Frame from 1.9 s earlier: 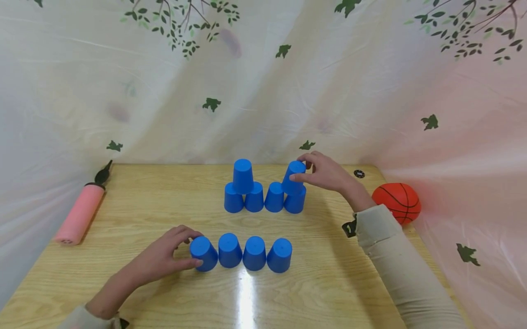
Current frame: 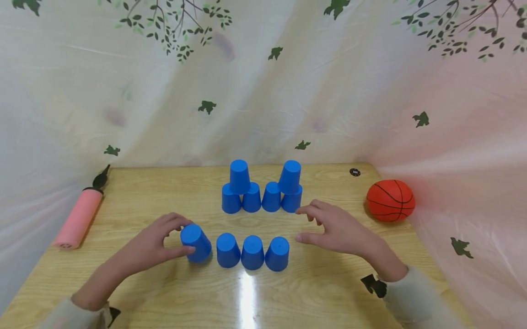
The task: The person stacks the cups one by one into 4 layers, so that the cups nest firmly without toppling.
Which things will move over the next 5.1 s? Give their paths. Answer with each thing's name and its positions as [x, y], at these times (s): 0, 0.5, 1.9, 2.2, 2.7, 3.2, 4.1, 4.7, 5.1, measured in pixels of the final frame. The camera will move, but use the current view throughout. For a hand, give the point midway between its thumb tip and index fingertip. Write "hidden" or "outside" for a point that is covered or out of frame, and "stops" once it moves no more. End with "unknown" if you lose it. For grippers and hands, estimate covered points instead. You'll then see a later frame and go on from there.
blue plastic cup: [196, 243] [198, 231] [259, 175] [263, 167] [269, 170] [269, 172] stops
left hand: [196, 238] [198, 227] [261, 171] [266, 161] [272, 164] [272, 164] stops
right hand: [296, 226] [280, 244] [277, 248] stops

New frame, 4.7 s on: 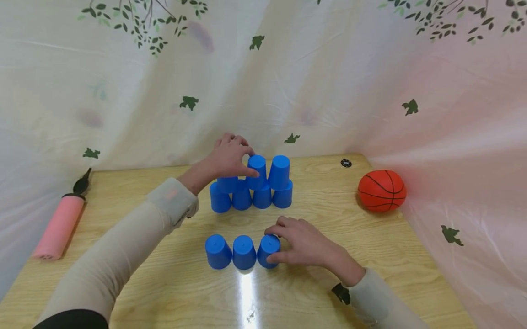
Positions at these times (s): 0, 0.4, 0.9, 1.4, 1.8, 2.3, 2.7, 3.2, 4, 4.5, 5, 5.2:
blue plastic cup: [268, 251] [268, 251] [268, 251] [268, 251] [268, 251] [269, 252] [270, 248] [279, 213] [278, 161] [276, 150] [274, 145] [273, 145]
right hand: [267, 247] [267, 247] [267, 247] [268, 246] [268, 247] [269, 248] [271, 243] [282, 209] [283, 154] [278, 142] [277, 137] [275, 137]

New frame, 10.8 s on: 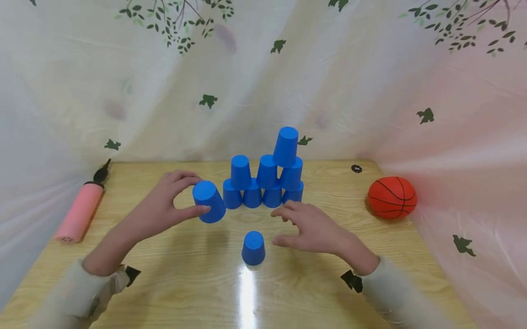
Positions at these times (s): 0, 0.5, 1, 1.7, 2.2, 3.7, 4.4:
blue plastic cup: [209, 201] [225, 161] [247, 144] [253, 144] [256, 145] hidden [256, 145]
left hand: [208, 197] [223, 155] [246, 137] [252, 137] [255, 138] unknown
right hand: [273, 229] [256, 242] stops

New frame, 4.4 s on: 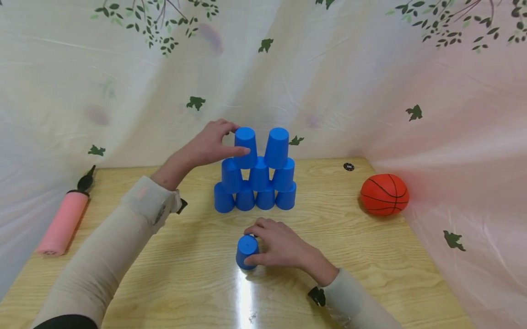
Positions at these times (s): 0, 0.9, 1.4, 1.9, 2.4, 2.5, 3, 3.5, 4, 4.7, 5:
blue plastic cup: [247, 252] [253, 244] [277, 210] [287, 161] [289, 133] [289, 129] [282, 118] [274, 111] [265, 113] stops
left hand: [245, 141] [203, 173] [205, 192] [221, 189] stops
right hand: [245, 248] [253, 240] [278, 205] [291, 154] [294, 122] [294, 118] [287, 104] [277, 99] [267, 101] [263, 101] [263, 101]

